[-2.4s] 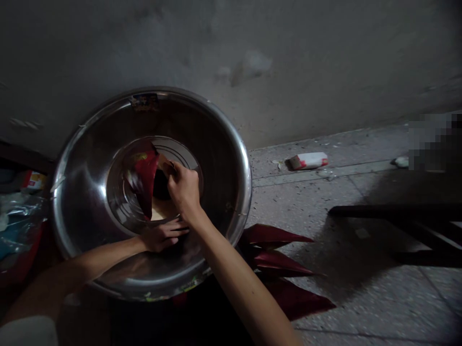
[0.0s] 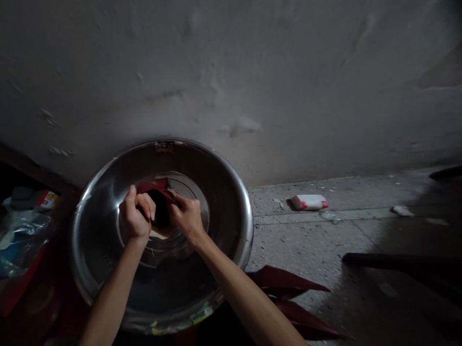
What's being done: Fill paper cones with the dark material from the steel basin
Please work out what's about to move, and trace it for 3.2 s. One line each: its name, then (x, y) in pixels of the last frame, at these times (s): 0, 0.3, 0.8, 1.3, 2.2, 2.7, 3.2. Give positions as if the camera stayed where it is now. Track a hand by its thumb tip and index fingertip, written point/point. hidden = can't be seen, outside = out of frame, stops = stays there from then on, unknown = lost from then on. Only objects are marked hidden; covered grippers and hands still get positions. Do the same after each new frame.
red paper pouch with tan lining: (157, 205) (153, 206) (144, 192) (144, 192) (144, 192) (144, 192) hidden
left hand: (132, 186)/(146, 218) (117, 187)/(150, 204) (124, 180)/(151, 159) (92, 167)/(119, 144) (91, 162)/(122, 139) (76, 164)/(103, 139) (92, 164)/(126, 147)
right hand: (172, 203)/(164, 191) (171, 204)/(164, 191) (155, 210)/(145, 185) (134, 229)/(122, 207) (155, 191)/(150, 167) (137, 189)/(134, 170) unknown

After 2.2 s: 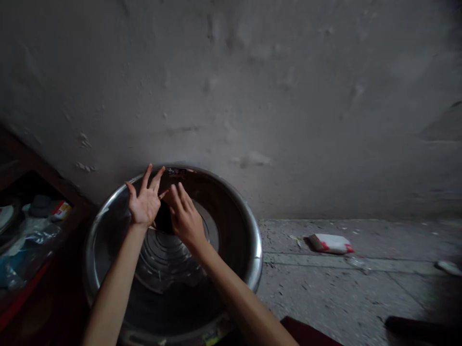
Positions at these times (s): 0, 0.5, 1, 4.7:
red paper pouch with tan lining: (165, 213) (165, 213) hidden (152, 234)
left hand: (125, 179)/(152, 162) (112, 179)/(135, 161) (126, 181)/(155, 169) (154, 257)/(158, 273)
right hand: (173, 211)/(172, 188) (157, 207)/(156, 190) unknown

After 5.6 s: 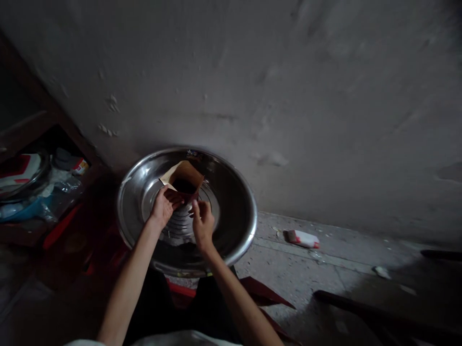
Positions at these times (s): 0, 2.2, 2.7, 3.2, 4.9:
red paper pouch with tan lining: (183, 183) (188, 221) (188, 177) (188, 194) (188, 198)
left hand: (168, 186)/(173, 191) (174, 214)/(176, 212) (173, 169)/(179, 172) (174, 195)/(176, 187) unknown
right hand: (194, 204)/(193, 206) (201, 225)/(210, 208) (205, 174)/(203, 173) (200, 197)/(197, 193) (199, 206)/(199, 197)

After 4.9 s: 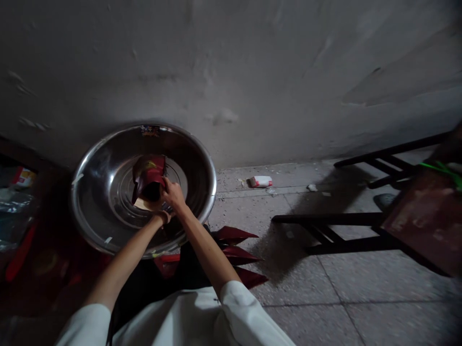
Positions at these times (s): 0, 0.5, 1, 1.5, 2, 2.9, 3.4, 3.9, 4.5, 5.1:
red paper pouch with tan lining: (149, 183) (150, 183) (150, 182) (149, 178) (150, 178) (147, 184) (149, 184) (149, 185) (146, 187) (134, 171)
right hand: (162, 187)/(161, 178) (161, 188)/(160, 178) (161, 187)/(160, 177) (161, 189)/(159, 177) (160, 189)/(159, 177) (160, 189)/(159, 179) (162, 191)/(161, 180) (162, 207)/(159, 190) unknown

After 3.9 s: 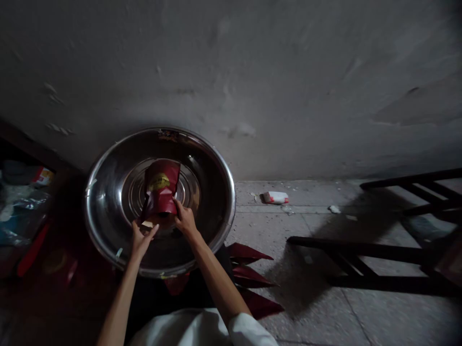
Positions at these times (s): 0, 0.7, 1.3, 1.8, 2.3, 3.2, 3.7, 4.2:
red paper pouch with tan lining: (161, 192) (160, 195) (150, 178) (151, 178) (148, 179) (149, 200) (145, 165) (142, 166)
left hand: (155, 225)/(143, 216) (142, 193)/(147, 195) (134, 164)/(137, 168) (97, 186)/(107, 168) (101, 195)/(113, 179) (133, 199)/(135, 206) unknown

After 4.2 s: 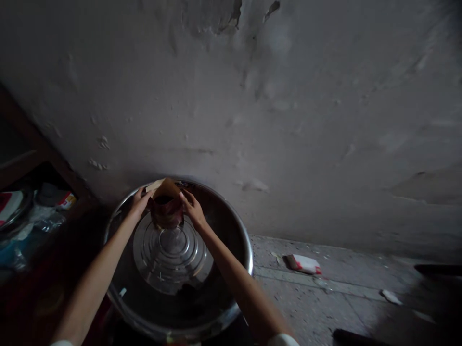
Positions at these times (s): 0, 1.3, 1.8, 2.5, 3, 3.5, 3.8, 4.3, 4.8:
red paper pouch with tan lining: (167, 205) (135, 287) stops
left hand: (152, 190)/(151, 188) (175, 248)/(194, 245) (175, 260)/(197, 256) (188, 244)/(194, 226) (169, 244)/(186, 228) (166, 251)/(182, 233) (164, 248)/(183, 229) (160, 249)/(177, 229) (162, 256)/(175, 234)
right hand: (180, 193)/(181, 189) (184, 270)/(177, 246) (203, 261)/(199, 240) (224, 273)/(189, 258) (187, 286)/(194, 254) unknown

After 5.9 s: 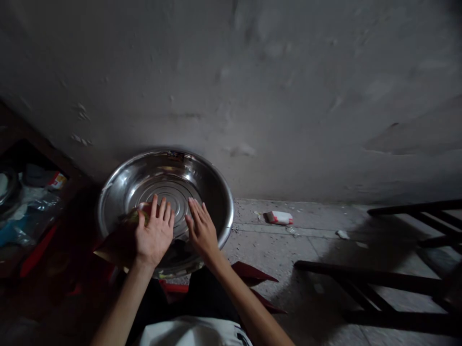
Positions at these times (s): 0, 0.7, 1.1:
right hand: (183, 223)/(183, 202) (157, 256)/(143, 232) (209, 201)/(183, 188)

